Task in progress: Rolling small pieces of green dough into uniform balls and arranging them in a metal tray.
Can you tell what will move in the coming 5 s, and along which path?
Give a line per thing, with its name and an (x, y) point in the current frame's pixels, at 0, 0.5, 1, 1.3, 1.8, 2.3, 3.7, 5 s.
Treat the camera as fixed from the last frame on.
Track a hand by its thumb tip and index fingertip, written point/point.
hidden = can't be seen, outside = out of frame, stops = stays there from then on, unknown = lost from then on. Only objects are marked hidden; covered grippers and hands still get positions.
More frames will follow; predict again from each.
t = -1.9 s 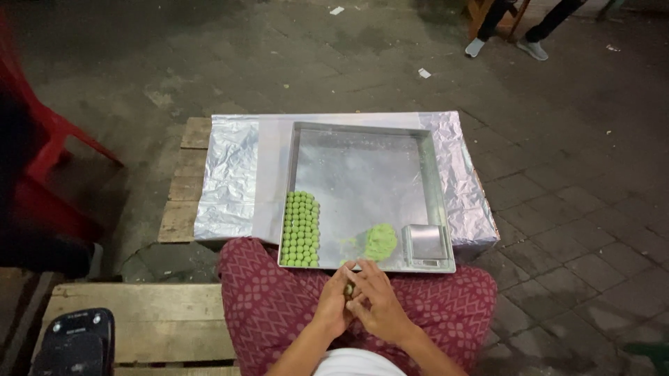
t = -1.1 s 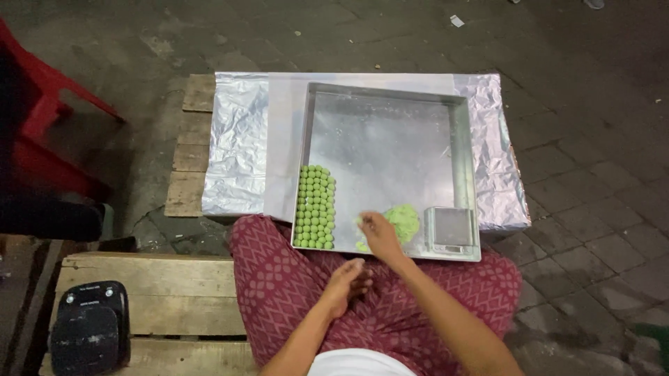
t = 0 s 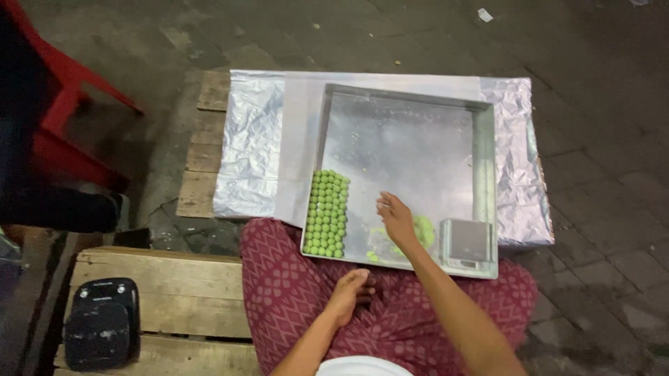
small green dough piece: hidden hidden hidden hidden (396, 250) (374, 264) (369, 265) (385, 294)
left hand: (366, 272)/(369, 275) (396, 256)/(393, 241) (393, 259)/(400, 242) (389, 252)/(397, 248) (401, 260)/(397, 254) (371, 266)/(367, 260) (370, 268)/(367, 265) (383, 287)/(384, 283)
right hand: (379, 205)/(383, 192) (414, 236)/(414, 230) (413, 234)/(410, 228) (415, 236)/(411, 229) (415, 236)/(413, 230) (397, 264)/(398, 255) (402, 253)/(401, 253) (387, 301)/(385, 292)

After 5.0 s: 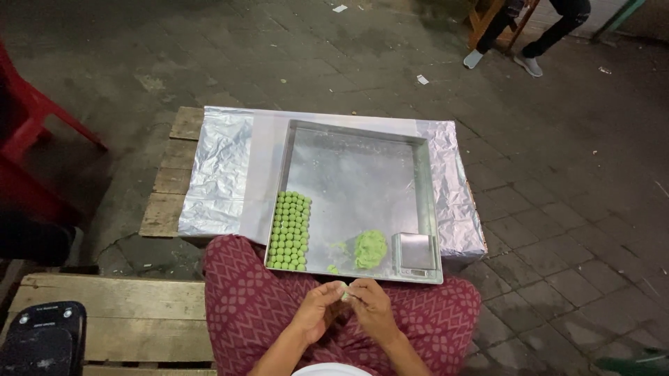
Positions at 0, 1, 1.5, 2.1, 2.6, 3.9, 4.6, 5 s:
small green dough piece: (345, 292) (350, 321) (349, 302) (355, 303) (352, 305) (346, 301) (349, 300) (346, 293)
left hand: (343, 288)/(344, 286) (349, 316)/(345, 314) (347, 302)/(351, 299) (354, 307)/(363, 301) (348, 305)/(356, 300) (343, 294)/(350, 301) (346, 300)/(351, 294) (332, 289)/(352, 288)
right hand: (346, 297)/(344, 288) (350, 320)/(344, 310) (350, 313)/(352, 296) (358, 303)/(354, 297) (353, 305)/(358, 301) (354, 304)/(350, 302) (354, 304)/(351, 299) (351, 297)/(347, 286)

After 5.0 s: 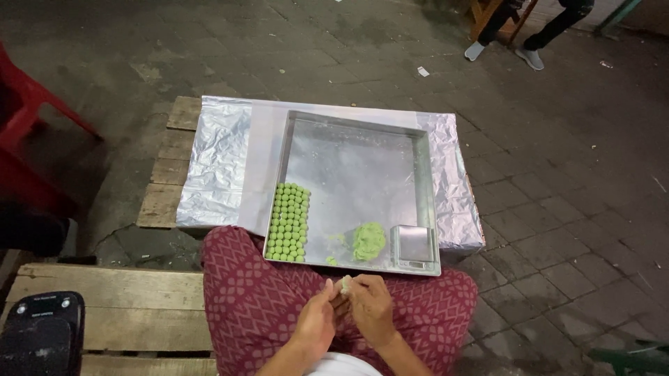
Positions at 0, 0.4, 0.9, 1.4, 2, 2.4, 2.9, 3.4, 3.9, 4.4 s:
small green dough piece: (345, 284) (344, 284) (347, 290) (343, 288) (347, 301) (346, 298) (352, 296) (350, 300) (348, 291) (351, 301)
left hand: (331, 280)/(351, 279) (344, 287)/(347, 280) (344, 291)/(351, 288) (344, 291)/(346, 288) (351, 302)/(360, 295) (344, 293)/(353, 294) (350, 297)/(361, 287) (348, 293)/(363, 292) (350, 293)/(362, 290) (349, 295)/(361, 299)
right hand: (351, 288)/(346, 277) (350, 289)/(350, 286) (349, 296)/(349, 286) (351, 300)/(348, 286) (349, 303)/(349, 297) (352, 299)/(347, 293) (354, 295)/(349, 292) (357, 297)/(351, 294) (355, 291)/(352, 289) (353, 303)/(349, 295)

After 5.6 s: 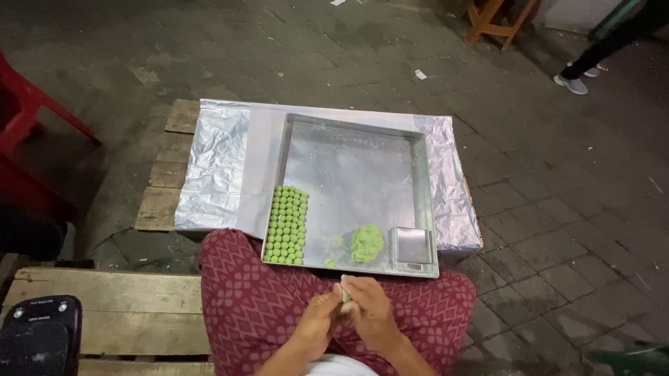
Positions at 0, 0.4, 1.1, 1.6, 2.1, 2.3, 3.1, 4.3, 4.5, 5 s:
left hand: (339, 285)/(355, 300) (345, 292)/(345, 320) (345, 295)/(362, 309) (346, 296)/(354, 309) (351, 301)/(349, 310) (350, 299)/(353, 310) (355, 308)/(360, 310) (352, 305)/(351, 282) (348, 304)/(347, 278) (351, 306)/(350, 291)
right hand: (343, 306)/(343, 286) (349, 304)/(345, 300) (349, 301)/(344, 294) (348, 304)/(347, 291) (346, 305)/(347, 297) (341, 313)/(346, 289) (345, 311)/(348, 302) stops

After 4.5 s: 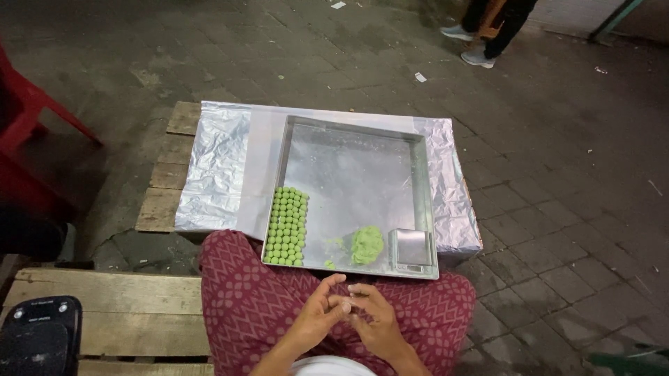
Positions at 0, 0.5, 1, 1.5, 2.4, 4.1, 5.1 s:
left hand: (348, 305)/(347, 279) (351, 307)/(350, 292) (348, 304)/(349, 288) (351, 306)/(348, 282) (350, 306)/(349, 288) (361, 315)/(360, 258) (339, 258)/(376, 257)
right hand: (348, 313)/(346, 299) (343, 314)/(348, 303) (344, 316)/(344, 293) (345, 311)/(344, 299) (344, 313)/(345, 300) (387, 280)/(367, 237) (306, 315)/(327, 249)

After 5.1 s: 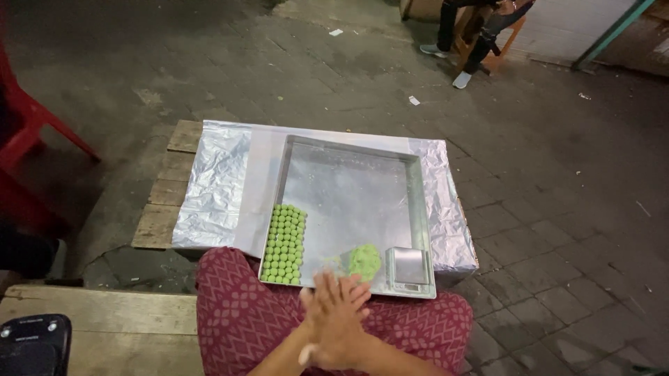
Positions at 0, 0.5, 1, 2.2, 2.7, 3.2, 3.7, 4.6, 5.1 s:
left hand: (338, 277)/(374, 276) (325, 294)/(349, 283) (338, 289)/(354, 282) (367, 302)/(361, 253) (363, 301)/(363, 265) (381, 332)/(377, 281) (371, 324)/(373, 280) (338, 290)/(345, 263) (347, 295)/(356, 289)
right hand: (305, 334)/(327, 267) (316, 310)/(331, 265) (331, 282)/(350, 242) (372, 292)/(355, 270) (392, 296)/(357, 270) (398, 288)/(374, 259) (382, 302)/(379, 270) (357, 307)/(367, 257) (344, 319)/(353, 265)

